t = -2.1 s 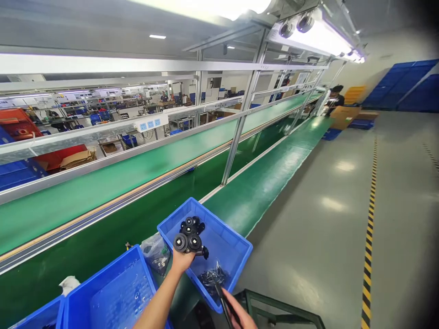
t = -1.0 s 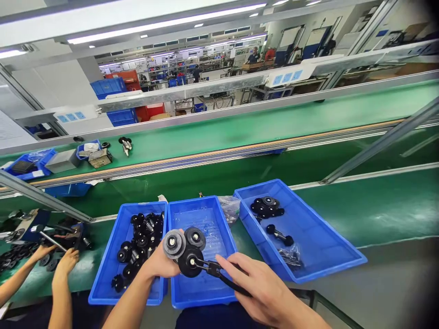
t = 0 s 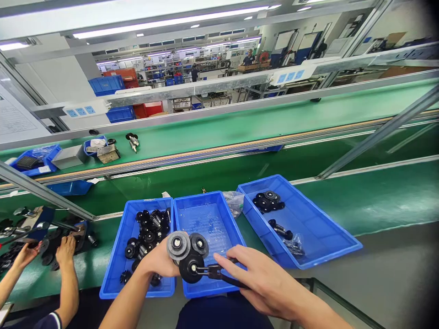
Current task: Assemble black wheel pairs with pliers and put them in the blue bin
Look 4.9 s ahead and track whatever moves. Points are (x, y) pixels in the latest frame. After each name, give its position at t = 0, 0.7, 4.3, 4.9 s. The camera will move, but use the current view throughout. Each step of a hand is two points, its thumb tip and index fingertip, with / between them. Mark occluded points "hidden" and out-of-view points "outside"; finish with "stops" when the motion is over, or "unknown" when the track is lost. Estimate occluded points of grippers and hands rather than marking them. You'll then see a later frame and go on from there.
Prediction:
black pliers: (221, 275) (231, 252) (236, 256) (223, 253)
bunch of three black wheel pairs: (189, 253) (185, 245) (199, 237) (203, 228)
left hand: (189, 271)/(194, 253) (183, 260)/(185, 245) (202, 231)/(199, 236) (203, 234)/(203, 223)
right hand: (251, 282)/(215, 258) (246, 271)/(230, 235) (234, 267)/(235, 237) (234, 269)/(223, 238)

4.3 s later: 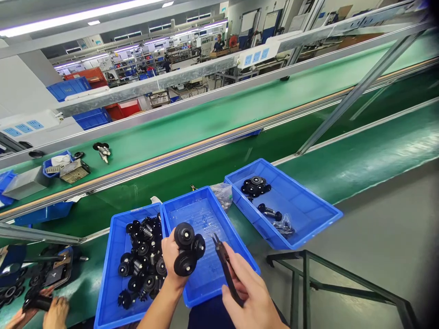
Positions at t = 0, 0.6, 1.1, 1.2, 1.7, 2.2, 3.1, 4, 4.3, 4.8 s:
black pliers: (225, 265) (213, 263) (209, 263) (210, 262) (212, 260) (213, 260) (225, 252) (208, 258) (207, 258) (207, 261)
bunch of three black wheel pairs: (188, 248) (191, 236) (192, 231) (193, 231) (195, 231) (198, 231) (179, 226) (185, 228) stops
left hand: (190, 241)/(188, 246) (192, 242)/(190, 231) (198, 237)/(192, 231) (198, 237)/(193, 230) (199, 234)/(195, 229) (203, 236)/(198, 230) (189, 223)/(184, 220) (178, 218)/(191, 216) (180, 221)/(193, 216) (179, 223)/(193, 218)
right hand: (225, 278)/(222, 244) (227, 277)/(211, 247) (220, 272)/(210, 245) (221, 271)/(211, 244) (219, 269)/(211, 242) (219, 272)/(212, 243) (232, 270)/(224, 235) (221, 266)/(208, 243) (222, 268)/(207, 245) (219, 271)/(206, 245)

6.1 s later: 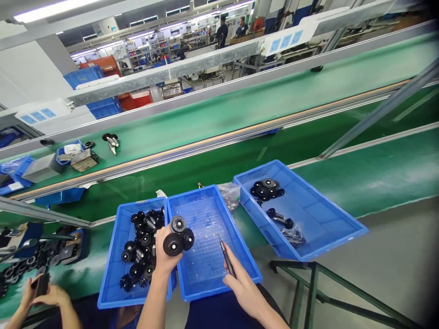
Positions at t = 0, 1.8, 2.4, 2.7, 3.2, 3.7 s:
black pliers: (227, 259) (278, 257) (320, 271) (327, 262) (280, 238) (219, 265)
black wheel pair: (280, 218) (280, 218) (287, 216) (290, 215) (226, 217) (189, 242)
left hand: (181, 245)/(177, 239) (278, 199)/(269, 197) unknown
right hand: (229, 274)/(224, 244) (292, 278)/(274, 249) (330, 289)/(302, 257) (339, 279)/(313, 249) (286, 248)/(273, 222) (232, 273)/(219, 247)

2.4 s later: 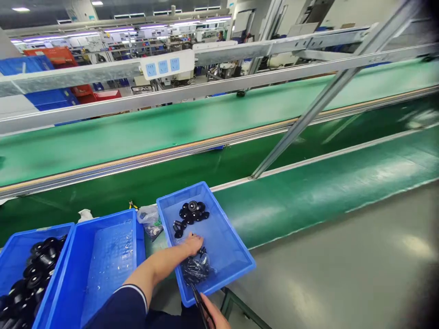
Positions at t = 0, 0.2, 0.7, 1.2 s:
black pliers: (203, 309) (205, 302) (129, 296) outside
black wheel pair: (198, 243) (200, 243) (115, 256) (36, 303)
right hand: outside/(196, 291) (205, 324)/(201, 285) (134, 307)/(129, 275) outside

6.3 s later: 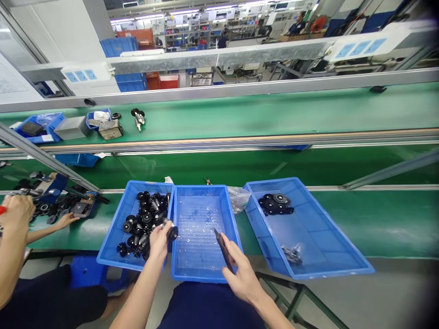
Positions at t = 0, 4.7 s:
black pliers: (224, 249) (239, 261)
left hand: (168, 222)/(163, 224) (208, 244)/(206, 254)
right hand: (227, 264)/(222, 235) (247, 273)/(246, 244)

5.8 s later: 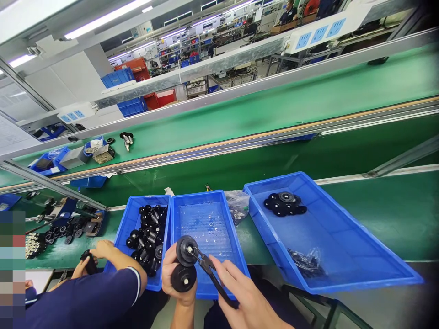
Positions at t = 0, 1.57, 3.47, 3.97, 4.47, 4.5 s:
black pliers: (211, 272) (207, 280) (201, 280) (201, 282) stops
bunch of two black wheel pairs: (185, 264) (182, 244) hidden (179, 245) stops
left hand: (179, 266)/(186, 269) (187, 239)/(186, 250) unknown
right hand: (228, 292)/(210, 258) (219, 299)/(209, 261) (213, 311)/(205, 262) unknown

